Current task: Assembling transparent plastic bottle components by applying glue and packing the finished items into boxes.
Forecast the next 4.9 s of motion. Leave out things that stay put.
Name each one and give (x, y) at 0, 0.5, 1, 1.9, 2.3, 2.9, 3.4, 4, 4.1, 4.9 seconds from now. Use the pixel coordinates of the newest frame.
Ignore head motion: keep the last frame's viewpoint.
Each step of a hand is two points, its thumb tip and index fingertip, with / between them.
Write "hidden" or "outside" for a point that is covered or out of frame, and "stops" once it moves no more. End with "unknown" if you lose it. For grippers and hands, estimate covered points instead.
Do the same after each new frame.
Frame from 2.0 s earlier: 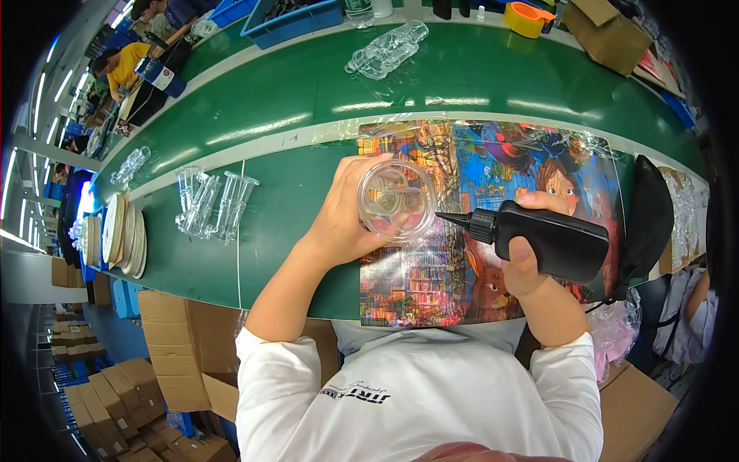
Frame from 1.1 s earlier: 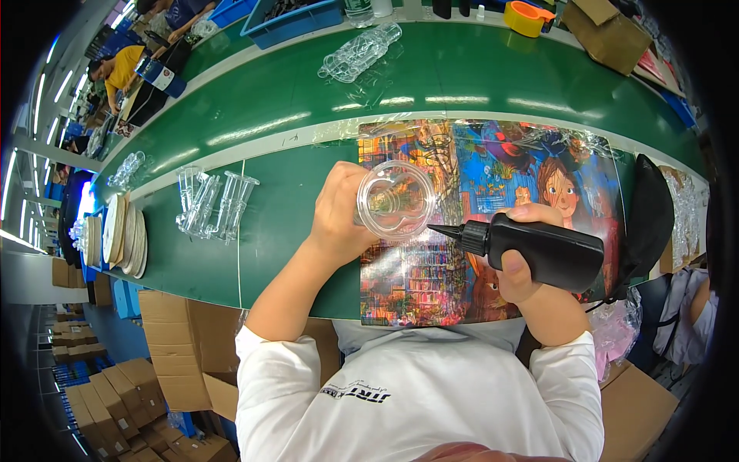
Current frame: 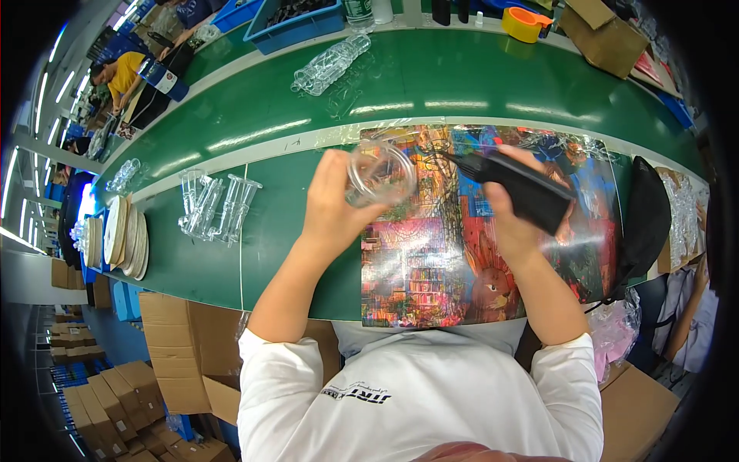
black glue bottle: (522, 191) (423, 206) (419, 201) stops
clear plastic flared bottle base: (380, 176) (394, 163) (468, 160) (448, 174) (445, 169) (429, 186) (432, 201) (431, 204) (431, 204) (417, 240)
clear nutcracker-shaped bottle body: (330, 64) (330, 64) (330, 64) (296, 81) (294, 78) (424, 41) (455, 67) (453, 73) (452, 73) (367, 150)
left hand: (392, 198)/(365, 165) (400, 188)/(374, 144) (316, 52)/(306, 38) (295, 78)/(278, 74) (291, 80)/(277, 74) (409, 99)/(350, 47) (442, 131)/(376, 56) (446, 137)/(386, 60) (445, 138)/(387, 60) (282, 139)/(346, 30)
right hand: (488, 184)/(504, 146) (443, 204)/(432, 166) (451, 192)/(463, 153) (441, 197)/(451, 158) (443, 202)/(449, 164) (435, 211)/(430, 183) (433, 213)/(430, 186) (433, 220)/(431, 181) (434, 220)/(432, 180) (422, 274)/(409, 220)

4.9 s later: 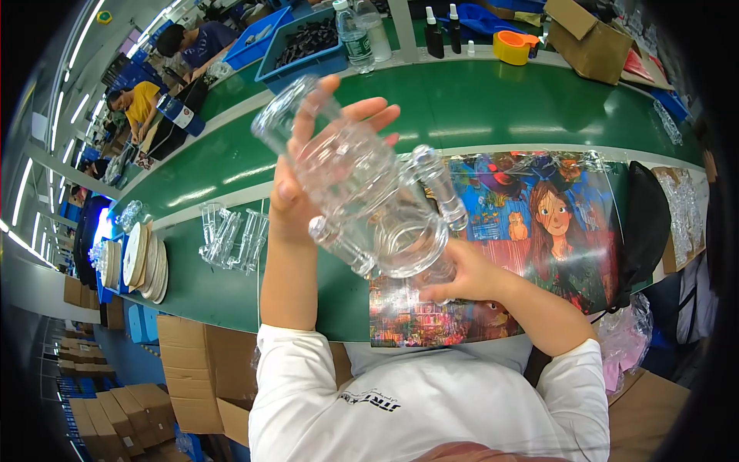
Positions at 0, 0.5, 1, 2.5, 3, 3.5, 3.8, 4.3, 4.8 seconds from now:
clear plastic flared bottle base: (425, 268) (431, 285) (435, 287) (197, 205) stops
clear nutcracker-shaped bottle body: (358, 185) (354, 198) (359, 202) (328, 116) stops
left hand: (291, 179)/(340, 83) (272, 191)/(330, 98) (294, 197)/(323, 102) (194, 329)/(200, 327) (270, 417)/(267, 417) (284, 413)/(278, 411) (300, 415)/(279, 427) (309, 411)/(285, 416) (288, 419)/(271, 420)
right hand: (421, 294)/(409, 246) (422, 312)/(409, 278) (427, 306)/(410, 268) (476, 211)/(471, 202) (482, 200)/(477, 190) (489, 191)/(485, 181) (490, 188)/(486, 178) (496, 190)/(492, 181) (492, 197)/(489, 187)

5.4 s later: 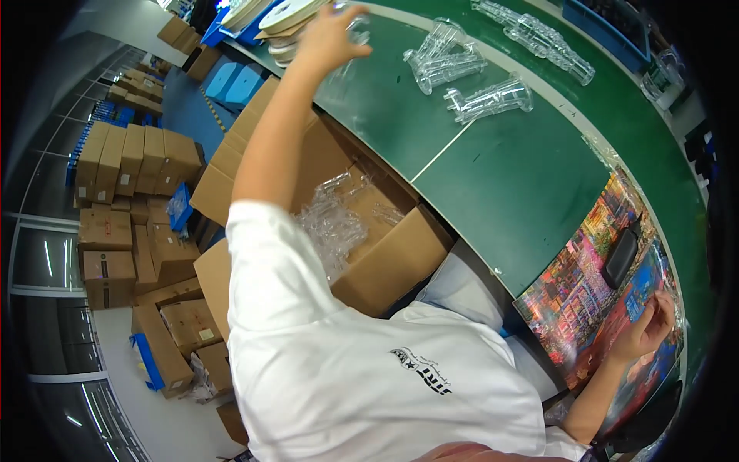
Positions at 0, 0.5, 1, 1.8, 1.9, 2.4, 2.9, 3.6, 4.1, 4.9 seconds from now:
clear plastic flared bottle base: (350, 49) (395, 44) (378, 65) stops
crumpled clear plastic bag: hidden hidden hidden hidden hidden (334, 238) (341, 225) (344, 229) (321, 191) outside
left hand: (359, 52)/(359, 15) (417, 39)/(423, 9) (304, 164)/(298, 158) (330, 240)/(324, 240) (332, 238)/(329, 239) (329, 230)/(330, 234) (343, 216)/(344, 210) (344, 218)/(339, 221) (300, 180)/(298, 194) (548, 356)/(584, 293)
right hand: (654, 304)/(661, 298) (651, 305)/(655, 302) (661, 309)/(667, 303) (659, 287)/(663, 282) (660, 290)/(664, 285) stops

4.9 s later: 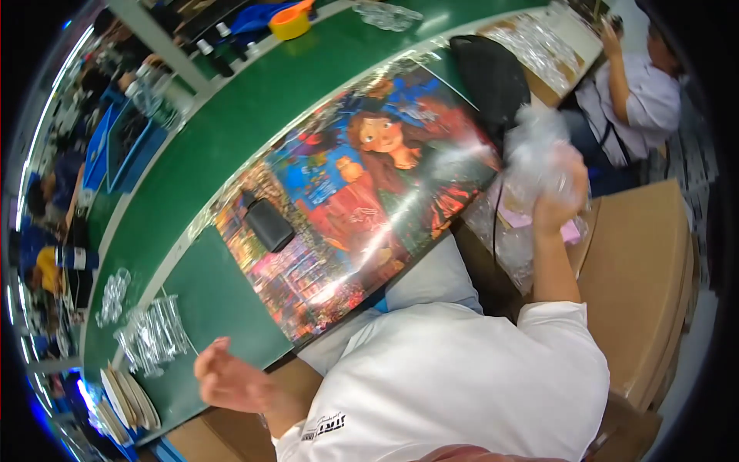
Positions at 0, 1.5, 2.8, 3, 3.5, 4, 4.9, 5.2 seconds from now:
black glue bottle: (268, 223) (268, 223) (292, 137) (309, 152) (309, 174) stops
clear plastic flared bottle base: (171, 325) (171, 325) (217, 224) (237, 243) (247, 251) stops
crumpled clear plastic bag: (538, 156) (540, 185) stops
left hand: (256, 392)/(208, 371) (188, 366)/(172, 360) (233, 228)/(198, 208) (256, 239)/(221, 221) (265, 247)/(228, 230) (266, 249)/(229, 230) unknown
right hand: (543, 170)/(555, 151) (557, 212)/(550, 206) (290, 148)/(272, 131) (288, 165)/(279, 130) (295, 202)/(278, 160) (295, 208)/(277, 165) (297, 205)/(276, 170) (298, 208)/(276, 173)

